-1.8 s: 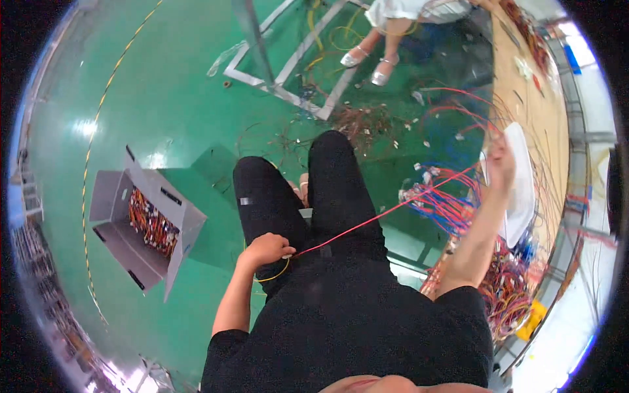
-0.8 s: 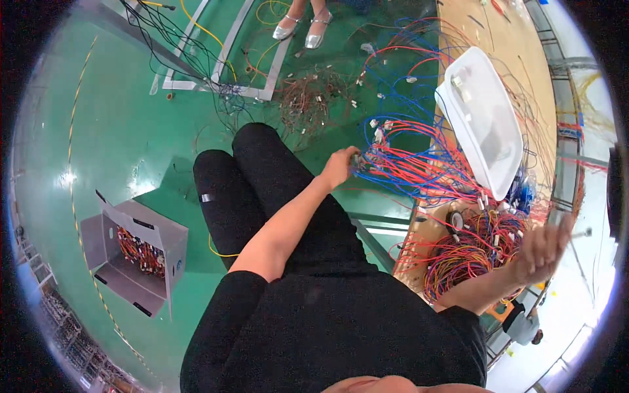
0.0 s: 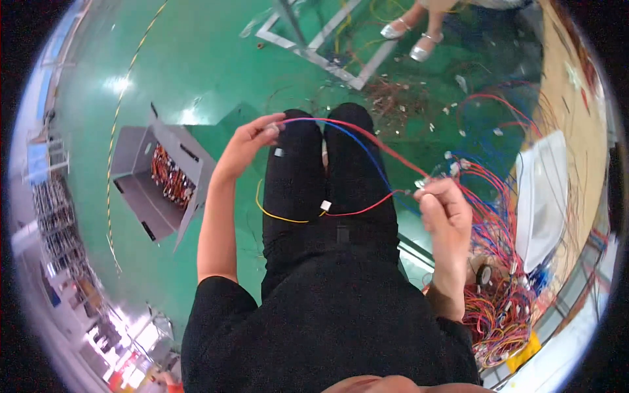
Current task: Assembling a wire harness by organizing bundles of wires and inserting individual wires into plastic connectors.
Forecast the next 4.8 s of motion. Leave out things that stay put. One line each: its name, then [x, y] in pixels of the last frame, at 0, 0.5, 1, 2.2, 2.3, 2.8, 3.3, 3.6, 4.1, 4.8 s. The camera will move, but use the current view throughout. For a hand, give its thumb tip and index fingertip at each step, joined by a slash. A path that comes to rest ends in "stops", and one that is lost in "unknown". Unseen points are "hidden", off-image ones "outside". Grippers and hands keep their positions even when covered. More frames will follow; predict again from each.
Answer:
red and yellow wire with white connector: [327, 208] [278, 211] [278, 206] [278, 203] [279, 203] [282, 204] [288, 204] [304, 202] [320, 205] [306, 227]
red and blue wires with white connector: [339, 126] [268, 173] [278, 168] [274, 195] [277, 195] [284, 196] [290, 189] [287, 194] [343, 214] [338, 219]
left hand: [272, 127]/[277, 120] [223, 157]/[252, 164] [237, 155]/[262, 154] [241, 176]/[259, 152] [242, 175]/[263, 153] [261, 189]/[261, 166] [271, 192]/[269, 169] [271, 192]/[269, 171] [263, 196]/[265, 184] [281, 208]/[282, 203]
right hand: [424, 197]/[424, 195] [264, 198]/[266, 194] [275, 189]/[276, 186] [276, 176]/[271, 175] [277, 176]/[273, 176] [282, 179]/[281, 182] [288, 176]/[296, 175] [293, 183]/[300, 181] [381, 179]/[383, 175] [373, 144]/[377, 145]

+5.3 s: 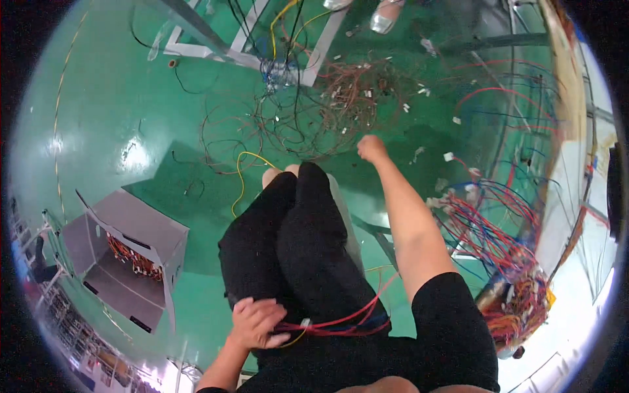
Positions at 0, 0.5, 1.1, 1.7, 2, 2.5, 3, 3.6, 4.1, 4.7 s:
red and blue wires with white connector: [334, 329] [335, 319] [316, 344] [342, 316] [332, 349] stops
brown wire with metal terminals: hidden hidden hidden [388, 99] [428, 139] [438, 169] [267, 299] [255, 274] [324, 256] [267, 305]
left hand: [287, 325]/[281, 311] [289, 326]/[286, 315] [291, 360]/[292, 341] [291, 310]/[286, 301] [282, 312]/[261, 285] [460, 212]/[449, 217] outside [144, 354]/[156, 357] [193, 362]/[195, 364] [190, 374]/[186, 377]
right hand: [360, 147]/[363, 147] [341, 158]/[341, 158] [324, 150]/[326, 148] [389, 107]/[386, 103] [433, 147]/[425, 134] [422, 158]/[372, 164] [439, 38]/[437, 28] [438, 77]/[435, 72] [488, 64]/[482, 56] [488, 165]/[476, 142]

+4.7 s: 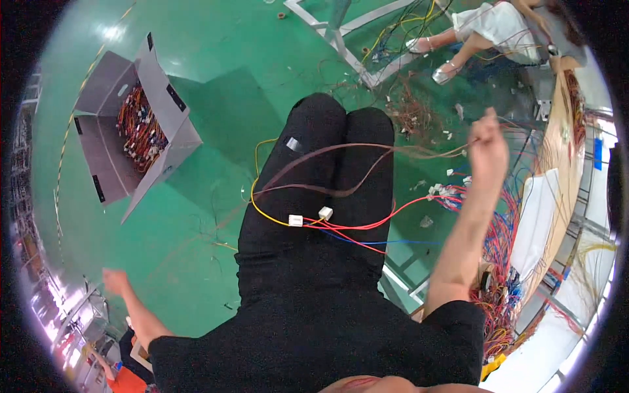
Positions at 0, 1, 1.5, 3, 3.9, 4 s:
brown wire with metal terminals: [305, 172] [331, 173] [288, 158] [286, 147] [309, 170] [308, 163]
left hand: [111, 266]/[104, 267] [336, 139]/[341, 142] [50, 193]/[54, 195] [339, 170]/[338, 163] [322, 215]/[329, 209] [325, 212]/[333, 204]
right hand: [491, 118]/[486, 108] [384, 149]/[370, 140] [396, 145]/[392, 141] [349, 172]/[334, 158] [377, 162]/[375, 159] [377, 161]/[375, 160]

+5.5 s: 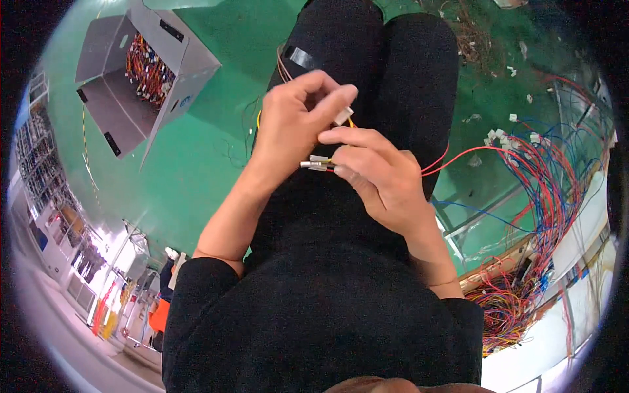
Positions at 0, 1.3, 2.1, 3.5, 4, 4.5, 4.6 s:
red and yellow wire with white connector: [344, 116] [327, 97] [334, 96] [343, 105] [356, 115] [443, 64] [421, 78]
red and blue wires with white connector: [329, 166] [329, 166] [329, 166] [329, 166] [329, 166] [329, 166] [366, 176]
brown wire with metal terminals: [284, 69] [336, 126] [330, 121] [337, 123] [343, 131] [375, 117] [353, 132]
left hand: [347, 86]/[339, 98] [323, 61]/[326, 85] [318, 79]/[327, 76] [335, 94]/[337, 85] [350, 108]/[352, 100] [336, 129]/[328, 98] [330, 174]/[332, 145]
right hand: [346, 161]/[347, 150] [359, 127]/[357, 134] [373, 118]/[367, 131] [379, 121]/[375, 132] [370, 120]/[365, 128] [458, 89]/[434, 85] [439, 95]/[421, 107]

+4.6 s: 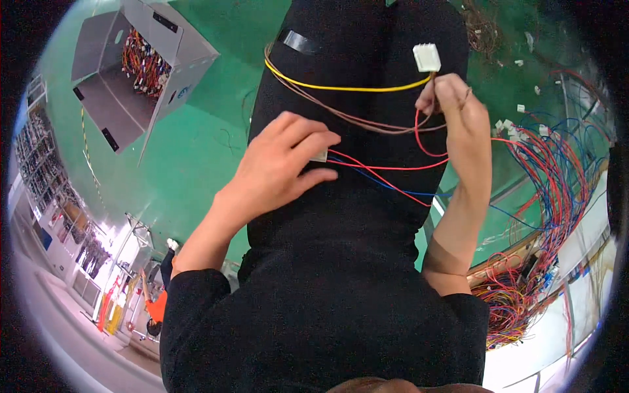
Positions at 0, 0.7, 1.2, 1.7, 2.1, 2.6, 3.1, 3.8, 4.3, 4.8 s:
red and yellow wire with white connector: [428, 62] [385, 55] stops
red and blue wires with white connector: [369, 168] [387, 203] [403, 172] [375, 222] [370, 209] [338, 201] [332, 180] [328, 164] stops
brown wire with metal terminals: [354, 120] [346, 113] [320, 123] [293, 151] [287, 148] [279, 116] [295, 120] [302, 121] [306, 124] [307, 125]
left hand: [329, 165]/[331, 135] [351, 203]/[361, 177] [375, 169]/[357, 156] [337, 221]/[326, 206] [336, 213]/[327, 196] [295, 148]/[309, 160] [299, 137]/[310, 151] [290, 137]/[301, 140] unknown
right hand: [448, 81]/[428, 93] [472, 96]/[462, 89] [442, 116]/[438, 105] [440, 126]/[446, 114] [403, 161]/[388, 156] [375, 155]/[369, 140] [360, 182]/[360, 176] [363, 173]/[366, 174] [363, 170]/[366, 172] [348, 167]/[355, 171]

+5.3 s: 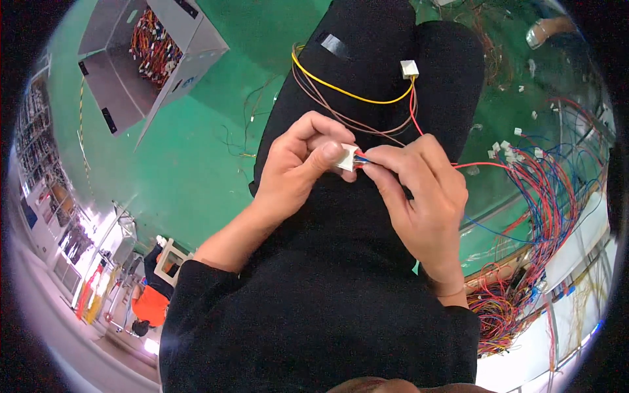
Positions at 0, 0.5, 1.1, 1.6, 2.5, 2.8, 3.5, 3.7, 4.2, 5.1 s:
red and blue wires with white connector: [361, 159] [366, 157] [371, 150] [367, 150] [341, 182] [337, 180] [344, 173] [344, 172] [331, 170] [341, 170]
brown wire with metal terminals: [346, 120] [349, 121] [346, 120] [346, 119] [343, 113] [350, 112] [342, 113] [337, 114] [340, 120] [329, 117]
left hand: [336, 140]/[343, 137] [339, 143]/[339, 139] [342, 145]/[348, 144] [343, 142]/[345, 141] [304, 164]/[288, 156] [304, 157]/[292, 149] [319, 166]/[303, 157] [316, 163]/[300, 154] [306, 159]/[286, 148] [324, 172]/[302, 165]
right hand: [375, 164]/[383, 156] [382, 165]/[386, 161] [376, 159]/[381, 156] [371, 160]/[377, 156] [369, 163]/[378, 155] [367, 166]/[377, 161] [363, 167]/[372, 164] [367, 169]/[376, 166] [365, 164]/[374, 164] [362, 163]/[371, 162]

